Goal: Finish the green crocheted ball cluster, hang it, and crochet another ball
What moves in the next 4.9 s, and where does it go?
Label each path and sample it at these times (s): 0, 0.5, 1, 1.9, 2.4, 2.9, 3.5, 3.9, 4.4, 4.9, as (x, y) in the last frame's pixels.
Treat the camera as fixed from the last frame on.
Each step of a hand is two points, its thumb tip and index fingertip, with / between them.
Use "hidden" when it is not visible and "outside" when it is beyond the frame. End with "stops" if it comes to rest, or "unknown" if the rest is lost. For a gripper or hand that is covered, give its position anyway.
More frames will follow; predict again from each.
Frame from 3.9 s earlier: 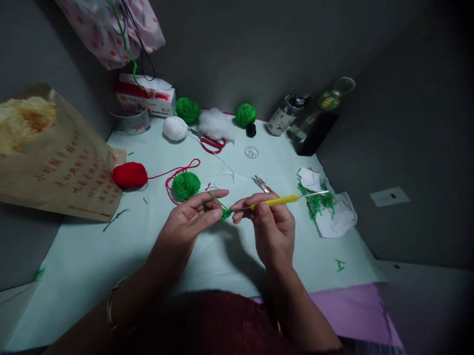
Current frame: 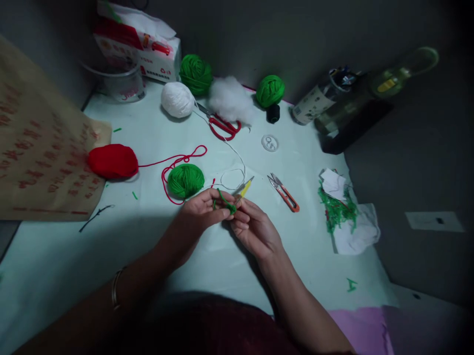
small green crochet piece: (230, 208) (229, 212) (222, 224) (222, 216) (226, 212) (226, 220) (223, 216) (222, 219) hidden hidden
left hand: (233, 210)/(233, 202) (231, 219)/(231, 206) (233, 215)/(229, 210) (227, 208)/(223, 209) (229, 210)/(225, 208) (231, 215)/(223, 209) (228, 211)/(219, 207) (225, 210)/(220, 210) (227, 213)/(223, 211) (228, 213)/(222, 214)
right hand: (237, 200)/(239, 204) (236, 204)/(244, 209) (235, 204)/(236, 213) (230, 220)/(221, 215) (235, 215)/(227, 211) (233, 212)/(227, 212) (232, 218)/(220, 206) (226, 217)/(222, 208) (233, 215)/(225, 213) (233, 215)/(226, 216)

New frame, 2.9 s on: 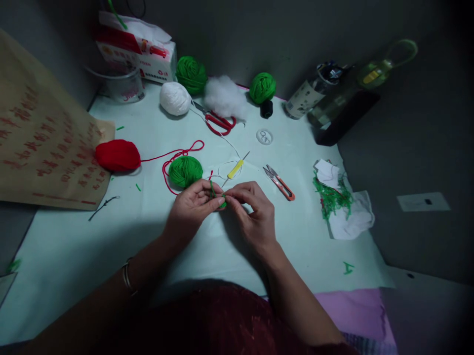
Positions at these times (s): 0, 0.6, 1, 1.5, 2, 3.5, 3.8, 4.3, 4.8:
left hand: (227, 199)/(220, 195) (224, 195)/(217, 194) (222, 195)/(217, 195) (224, 197)/(220, 196) (225, 198)/(220, 199) (223, 197)/(219, 199) (225, 197)/(220, 198) (223, 195)/(216, 198) (222, 197)/(210, 195)
right hand: (229, 197)/(223, 197) (229, 202)/(217, 191) (223, 201)/(219, 192) (229, 199)/(222, 196) (229, 199)/(223, 200) (230, 197)/(228, 202) (228, 199)/(225, 202) (229, 197)/(227, 202) (234, 196)/(233, 204)

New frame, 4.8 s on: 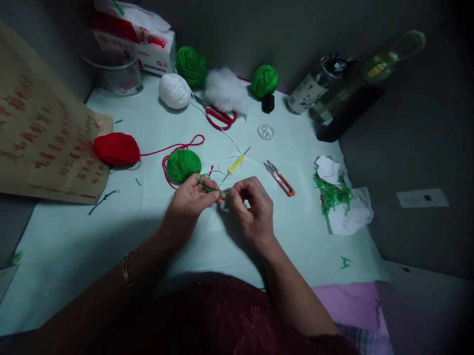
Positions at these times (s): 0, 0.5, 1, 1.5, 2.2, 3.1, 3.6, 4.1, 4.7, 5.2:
yellow-handled crochet hook: (236, 164) (236, 164) (236, 164) (236, 164) (235, 165) (304, 185) (298, 210) (299, 217) (346, 219) (332, 218)
small green crochet piece: (221, 195) (223, 189) (221, 187) (231, 198) (216, 188) (234, 189) (239, 193) (235, 191) (245, 202) (245, 206)
orange thread snips: (281, 178) (281, 178) (274, 175) (253, 205) (300, 180) stops
left hand: (223, 192)/(210, 189) (225, 191)/(216, 186) (223, 189)/(214, 185) (236, 201)/(226, 194) (218, 176)/(214, 187) (239, 178)/(230, 181) (238, 188)/(232, 181) (237, 188)/(230, 185) (246, 196)/(241, 195) (245, 198)/(242, 199)
right hand: (235, 190)/(234, 199) (261, 180)/(257, 176) (280, 176)/(270, 176) (249, 205)/(238, 211) (253, 161)/(244, 161) (258, 191)/(260, 189) (247, 188)/(244, 195) (251, 193)/(243, 199) (315, 182)/(281, 203) (302, 181)/(270, 200)

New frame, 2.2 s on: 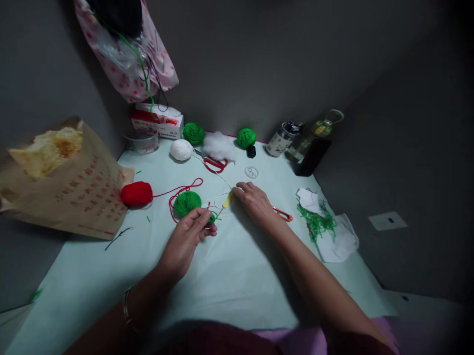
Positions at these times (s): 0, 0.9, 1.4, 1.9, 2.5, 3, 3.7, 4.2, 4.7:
yellow-handled crochet hook: (227, 201) (266, 215) (266, 232) (267, 237) (279, 232) (274, 232) (263, 224) (261, 226) (264, 215)
small green crochet piece: (212, 220) (224, 220) (229, 223) (225, 222) (232, 230) (233, 233) (223, 226) (222, 224) (221, 222)
left hand: (213, 211)/(210, 219) (227, 212)/(222, 214) (227, 219)/(224, 214) (226, 219)/(222, 217) (232, 225)/(230, 225) (232, 226)/(231, 228) (225, 219)/(222, 223) (225, 217)/(219, 220) (223, 218)/(219, 214)
right hand: (242, 197)/(235, 198) (243, 221)/(244, 220) (234, 219)/(234, 225) (237, 222)/(233, 228) (277, 212)/(254, 228) (270, 212)/(248, 227) (245, 219)/(242, 221) (243, 221)/(239, 219) (260, 219)/(261, 201)

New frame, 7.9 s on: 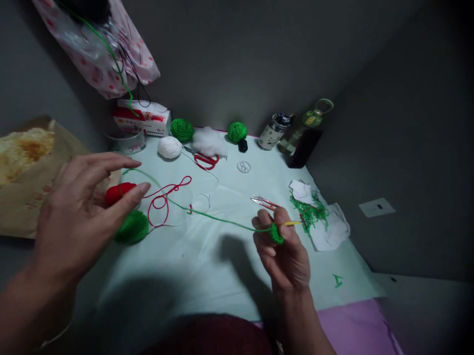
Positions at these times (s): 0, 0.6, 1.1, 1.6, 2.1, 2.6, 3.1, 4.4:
yellow-handled crochet hook: (285, 224) (283, 241) (263, 239) (265, 232) (264, 232) (259, 216) (269, 216) (251, 262)
small green crochet piece: (276, 235) (256, 247) (233, 225) (230, 222) (230, 226) (228, 221) (225, 225) (218, 223)
green yarn ball: (132, 227) (87, 278) stops
left hand: (148, 187)/(137, 168) (206, 214)/(233, 253) (238, 228)/(237, 212) (229, 218)/(231, 209) (231, 223)/(229, 207) (226, 221)/(226, 209) (223, 220)/(227, 210) (227, 226)/(223, 204)
right hand: (278, 227)/(279, 230) (260, 243)/(257, 234) (238, 228)/(238, 225) (240, 224)/(236, 220) (241, 224)/(233, 219) (246, 213)/(240, 212) (253, 216)/(242, 220) (230, 238)/(219, 226)

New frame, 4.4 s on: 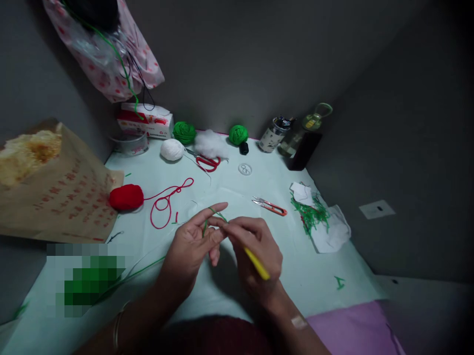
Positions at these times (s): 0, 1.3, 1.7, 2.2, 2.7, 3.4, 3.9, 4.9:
yellow-handled crochet hook: (256, 262) (276, 251) (275, 238) (270, 237) (265, 218) (269, 253) (273, 231) (262, 217)
left hand: (231, 227)/(227, 206) (225, 229)/(216, 202) (223, 225)/(226, 208) (222, 224)/(225, 210) (222, 224)/(221, 210) (220, 231)/(216, 211) (220, 227)/(221, 209) (218, 228)/(219, 213)
right hand: (234, 239)/(224, 227) (243, 239)/(230, 236) (247, 230)/(235, 226) (243, 230)/(232, 225) (248, 217)/(238, 219) (240, 243)/(226, 239) (248, 227)/(236, 228) (247, 217)/(235, 222)

